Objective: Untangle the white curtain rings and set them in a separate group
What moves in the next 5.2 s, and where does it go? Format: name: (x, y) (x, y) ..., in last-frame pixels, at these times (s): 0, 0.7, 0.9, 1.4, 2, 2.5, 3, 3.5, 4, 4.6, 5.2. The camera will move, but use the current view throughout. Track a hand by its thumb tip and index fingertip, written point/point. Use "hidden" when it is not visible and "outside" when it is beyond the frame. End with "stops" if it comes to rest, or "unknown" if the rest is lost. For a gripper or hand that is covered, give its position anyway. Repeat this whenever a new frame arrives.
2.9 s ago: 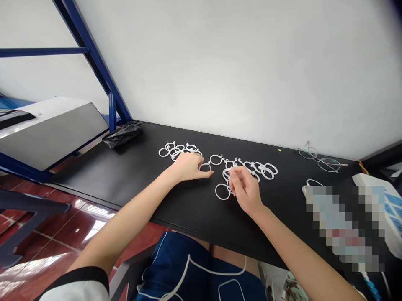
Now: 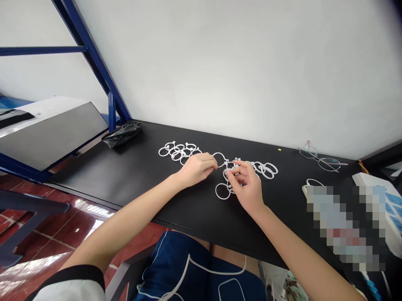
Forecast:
white curtain ring: (219, 160) (222, 163) (223, 162) (220, 164) (218, 165) (217, 167) (216, 169) stops
left hand: (213, 165)/(216, 171) (217, 168)/(218, 174) (220, 170)/(221, 167) (224, 171)/(223, 160) (224, 172)/(224, 166) (225, 173)/(225, 169) (223, 176)/(224, 172) (224, 177)/(223, 173) (224, 178)/(222, 174) stops
right hand: (228, 172)/(232, 164) (228, 172)/(230, 173) (228, 172)/(231, 173) (228, 171)/(231, 174) (227, 172)/(230, 173) (230, 175)/(229, 184) (228, 178)/(231, 188) stops

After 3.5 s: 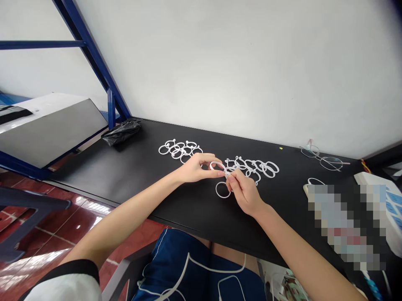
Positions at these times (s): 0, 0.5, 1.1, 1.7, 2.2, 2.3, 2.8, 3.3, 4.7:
white curtain ring: (217, 168) (217, 169) (217, 168) (217, 170) (219, 174) (219, 175) (218, 164) (208, 160) hidden
white curtain ring: (223, 190) (223, 190) (223, 190) (223, 190) (223, 190) (223, 190) (223, 190) (222, 190) (224, 178)
left hand: (225, 175)/(224, 171) (225, 176)/(223, 172) (225, 176)/(223, 171) (225, 179)/(223, 173) (226, 180)/(227, 174) (226, 180)/(228, 175) (221, 172)/(220, 160) (212, 164)/(210, 156) (220, 165)/(221, 167)
right hand: (230, 177)/(232, 187) (229, 177)/(230, 188) (229, 177)/(231, 188) (231, 175)/(232, 186) (230, 175)/(231, 185) (231, 175)/(231, 185) (235, 171)/(233, 181) (219, 181)/(226, 181) (228, 172)/(229, 174)

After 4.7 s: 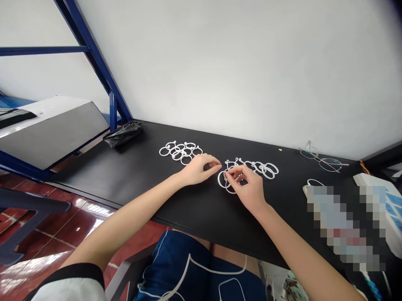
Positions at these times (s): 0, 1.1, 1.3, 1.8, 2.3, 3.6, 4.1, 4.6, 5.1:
white curtain ring: (224, 179) (220, 168) (219, 166) (219, 166) (220, 166) (219, 170) (219, 171) (220, 170) (212, 165)
left hand: (220, 167)/(221, 168) (221, 161)/(217, 168) (220, 158)/(217, 165) (220, 158)/(217, 165) (221, 160)/(218, 165) (224, 181)/(226, 168) (223, 183)/(228, 172) (225, 180)/(228, 169) (217, 170)/(215, 161)
right hand: (228, 174)/(229, 176) (229, 171)/(231, 174) (229, 171)/(232, 174) (226, 174)/(228, 171) (229, 173)/(228, 171) (232, 174)/(232, 182) (233, 177)/(233, 187) (233, 174)/(233, 183) (236, 168)/(235, 170)

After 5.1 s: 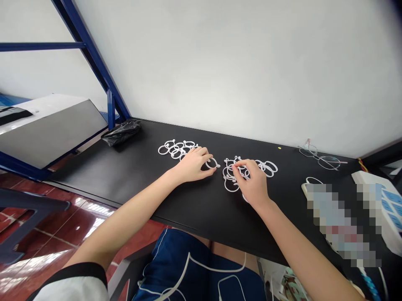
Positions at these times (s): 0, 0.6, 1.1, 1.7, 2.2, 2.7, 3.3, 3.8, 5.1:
white curtain ring: hidden hidden hidden (232, 173) (231, 163) (226, 163) (218, 169) stops
left hand: (216, 169)/(214, 160) (212, 169)/(211, 161) (209, 166)/(209, 158) (209, 165)/(209, 156) (209, 165)/(210, 156) (217, 174)/(223, 160) (223, 178)/(224, 166) stops
right hand: (235, 167)/(234, 169) (227, 173)/(227, 171) (227, 174)/(227, 171) (230, 173)/(227, 173) (234, 169)/(229, 170) (232, 169)/(227, 170) (227, 173)/(221, 176) (230, 170)/(227, 171) (228, 173)/(228, 175)

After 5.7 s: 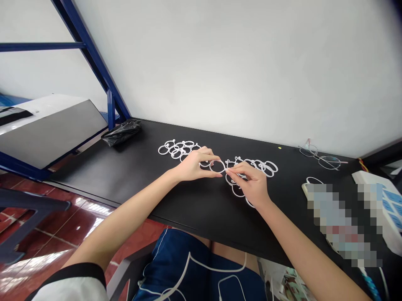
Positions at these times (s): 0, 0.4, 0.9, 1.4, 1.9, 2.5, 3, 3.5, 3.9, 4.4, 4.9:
white curtain ring: (217, 166) (217, 164) (208, 159) (205, 158) stops
left hand: (222, 177)/(222, 164) (222, 173)/(220, 162) (212, 162)/(208, 156) (209, 162)/(206, 156) (211, 160)/(210, 153) (215, 162)/(216, 157) stops
right hand: (229, 173)/(228, 174) (232, 168)/(231, 170) (245, 161)/(244, 161) (251, 160)/(249, 157) (257, 158)/(254, 156) (249, 160)/(248, 157) (239, 166)/(240, 159) (241, 167)/(240, 160) (241, 168)/(240, 161) (243, 166)/(241, 160) (244, 164)/(243, 160)

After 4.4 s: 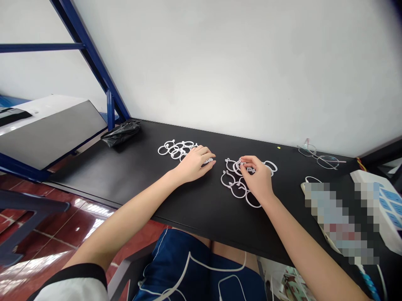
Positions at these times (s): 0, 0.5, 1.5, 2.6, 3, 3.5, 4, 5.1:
white curtain ring: (241, 166) (239, 169) (227, 169) (218, 164) (219, 166) (219, 167) stops
right hand: (242, 165)/(241, 160) (243, 164)/(243, 160) (233, 166)/(233, 166) (228, 170)/(230, 169) (231, 172)/(231, 182) (231, 171)/(233, 183) (231, 171)/(234, 184) (231, 168)/(237, 182)

